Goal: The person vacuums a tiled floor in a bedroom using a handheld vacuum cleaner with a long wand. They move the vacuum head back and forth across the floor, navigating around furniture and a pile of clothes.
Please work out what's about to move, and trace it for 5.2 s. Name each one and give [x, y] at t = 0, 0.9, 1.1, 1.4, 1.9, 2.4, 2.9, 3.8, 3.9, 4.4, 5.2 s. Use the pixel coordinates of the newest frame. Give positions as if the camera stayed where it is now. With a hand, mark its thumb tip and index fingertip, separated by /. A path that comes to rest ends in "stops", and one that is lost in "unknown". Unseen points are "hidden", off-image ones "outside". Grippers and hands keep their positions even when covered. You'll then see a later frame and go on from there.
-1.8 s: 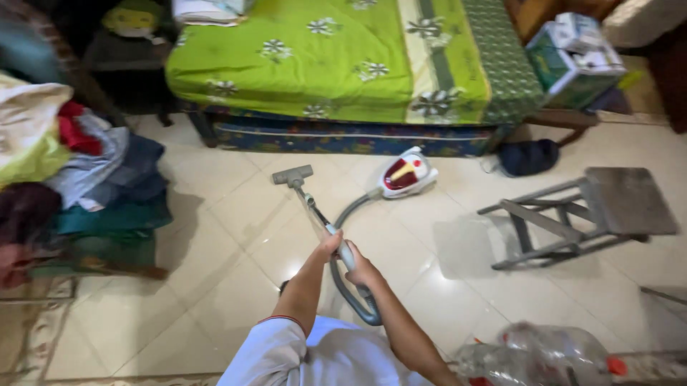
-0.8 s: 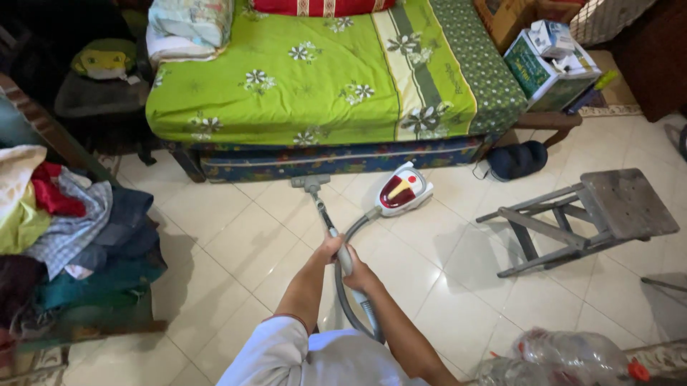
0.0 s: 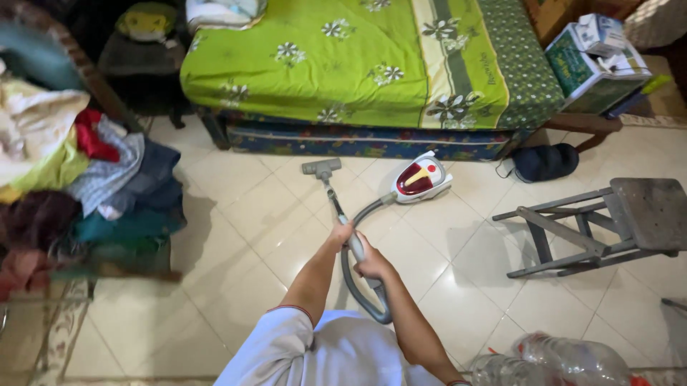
grey vacuum wand with floor head and hose: [339, 211] [286, 254] [270, 242] [245, 218] [221, 187] [208, 156] [197, 145] [220, 175] [225, 182] [245, 219] [356, 257]
left hand: [357, 219]/[344, 217] [305, 250]/[290, 254] [289, 238]/[274, 244] [268, 216]/[253, 222] [244, 189]/[233, 198] [232, 159]/[220, 170] [222, 149]/[210, 160] [245, 177]/[229, 183] [252, 185]/[239, 189] [270, 221]/[252, 221] [373, 269]/[359, 258]
right hand: [354, 272]/[352, 229] [337, 311]/[311, 269] [319, 291]/[293, 255] [291, 263]/[268, 230] [261, 229]/[241, 196] [250, 189]/[227, 162] [240, 172]/[216, 147] [254, 213]/[243, 184] [256, 219]/[252, 194] [274, 271]/[265, 231] [357, 329]/[368, 282]

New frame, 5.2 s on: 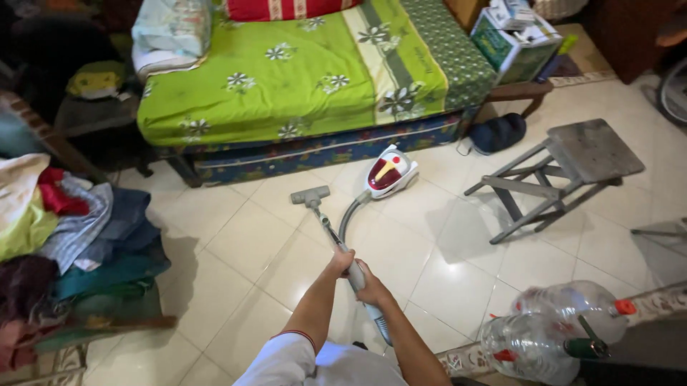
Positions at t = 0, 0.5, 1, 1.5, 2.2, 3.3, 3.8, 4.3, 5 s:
grey vacuum wand with floor head and hose: [337, 239] [336, 216] [319, 185] [324, 180] [329, 233] [236, 225] [229, 215] [270, 209] [361, 206]
left hand: [357, 248]/[342, 244] [352, 226]/[338, 222] [335, 195]/[322, 194] [341, 191]/[327, 189] [346, 238]/[329, 237] [256, 231]/[249, 236] [250, 218]/[242, 221] [289, 213]/[282, 218] [376, 210]/[360, 208]
right hand: [350, 300]/[351, 257] [343, 272]/[345, 231] [325, 227]/[327, 196] [329, 222]/[332, 189] [357, 290]/[345, 250] [265, 276]/[251, 237] [253, 263]/[245, 225] [287, 255]/[282, 217] [375, 256]/[374, 218]

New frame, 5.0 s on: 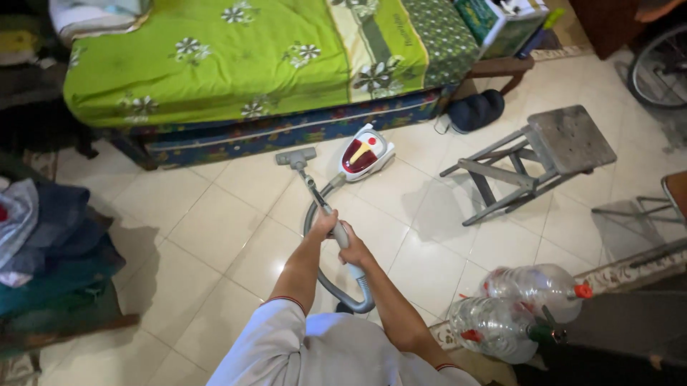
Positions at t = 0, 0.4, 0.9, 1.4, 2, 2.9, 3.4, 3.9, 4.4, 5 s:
grey vacuum wand with floor head and hose: [323, 204] [336, 193] [322, 197] [283, 203] [221, 223] [181, 249] [210, 241] [258, 215] [303, 204] [322, 200]
left hand: [341, 206]/[324, 202] [356, 200]/[340, 199] [334, 203]/[321, 203] [290, 205]/[286, 206] [229, 221]/[226, 222] [200, 248]/[195, 251] [228, 233]/[216, 241] [273, 215]/[264, 219] [317, 207]/[304, 209] [331, 204]/[321, 205]
right hand: [337, 262]/[337, 219] [349, 254]/[352, 214] [330, 261]/[329, 216] [301, 269]/[294, 223] [248, 286]/[234, 239] [227, 305]/[203, 263] [255, 285]/[231, 248] [291, 267]/[276, 230] [324, 266]/[316, 223] [338, 264]/[334, 219]

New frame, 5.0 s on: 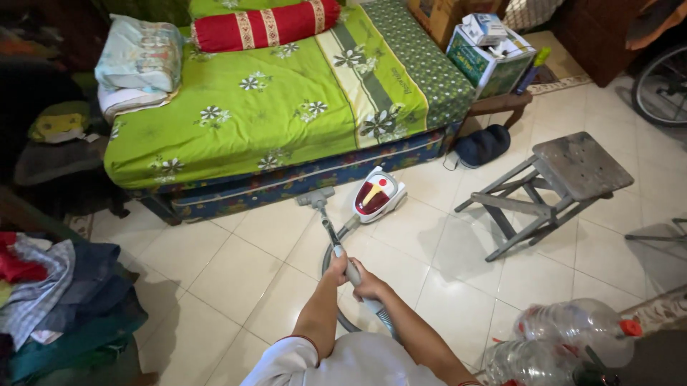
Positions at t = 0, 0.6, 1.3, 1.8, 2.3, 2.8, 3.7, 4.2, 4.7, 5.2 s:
grey vacuum wand with floor head and hose: [334, 239] [310, 240] [262, 252] [243, 266] [213, 285] [209, 290] [283, 248] [320, 238] [334, 238] [302, 243]
left hand: [343, 243]/[334, 245] [311, 239]/[310, 248] [267, 252]/[270, 258] [248, 266]/[254, 270] [224, 286]/[231, 290] [223, 285]/[224, 293] [329, 258]/[293, 247] [332, 237]/[322, 243] [350, 242]/[337, 248] [304, 245]/[304, 255]
right hand: [353, 303]/[346, 257] [322, 296]/[315, 253] [273, 314]/[265, 266] [265, 327]/[250, 283] [249, 343]/[228, 299] [255, 340]/[230, 300] [316, 301]/[304, 260] [341, 295]/[337, 253] [349, 298]/[347, 256] [312, 306]/[307, 259]

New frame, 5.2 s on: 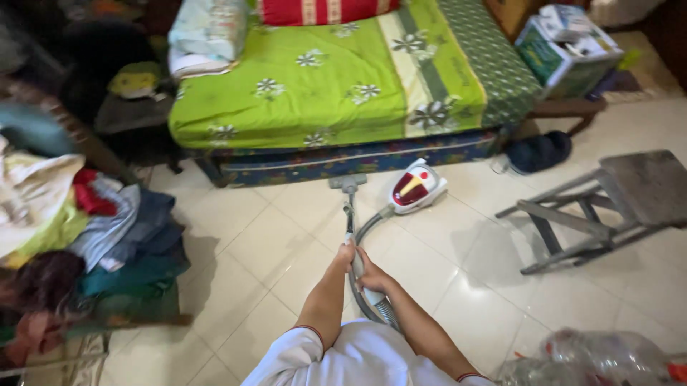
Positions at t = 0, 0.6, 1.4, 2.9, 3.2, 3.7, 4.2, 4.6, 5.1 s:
grey vacuum wand with floor head and hose: [350, 229] [303, 239] [258, 258] [321, 237] [338, 234] [377, 231] [371, 230] [324, 235] [264, 261]
left hand: [351, 231]/[348, 241] [303, 241]/[305, 248] [260, 260]/[269, 263] [331, 238]/[326, 242] [350, 234]/[343, 239] [386, 235]/[376, 236] [381, 239]/[372, 239] [340, 245]/[328, 242] [274, 263]/[268, 265]
right hand: [354, 292]/[354, 246] [308, 302]/[306, 253] [283, 320]/[267, 275] [345, 293]/[335, 250] [360, 291]/[355, 250] [385, 291]/[389, 250] [376, 293]/[379, 253] [345, 295]/[338, 254] [304, 316]/[284, 274]

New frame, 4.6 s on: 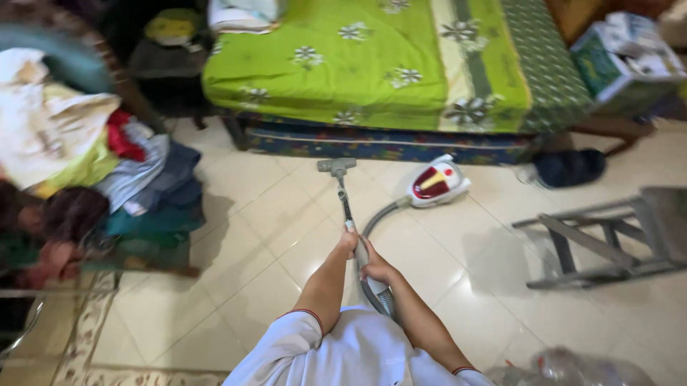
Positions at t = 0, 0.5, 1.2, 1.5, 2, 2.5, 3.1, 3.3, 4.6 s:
grey vacuum wand with floor head and hose: [348, 214] [284, 229] [243, 225] [230, 210] [231, 173] [225, 174] [237, 209] [238, 216] [337, 280]
left hand: [362, 227]/[349, 222] [294, 233]/[287, 234] [258, 223]/[252, 228] [244, 209]/[239, 216] [242, 164]/[233, 173] [236, 176]/[231, 183] [253, 209]/[244, 215] [249, 214]/[243, 220] [346, 274]/[336, 281]
right hand: [361, 276]/[359, 235] [317, 289]/[303, 245] [275, 282]/[260, 238] [263, 260]/[249, 222] [264, 207]/[255, 177] [264, 217]/[246, 187] [275, 257]/[257, 221] [277, 263]/[260, 227] [410, 293]/[363, 277]

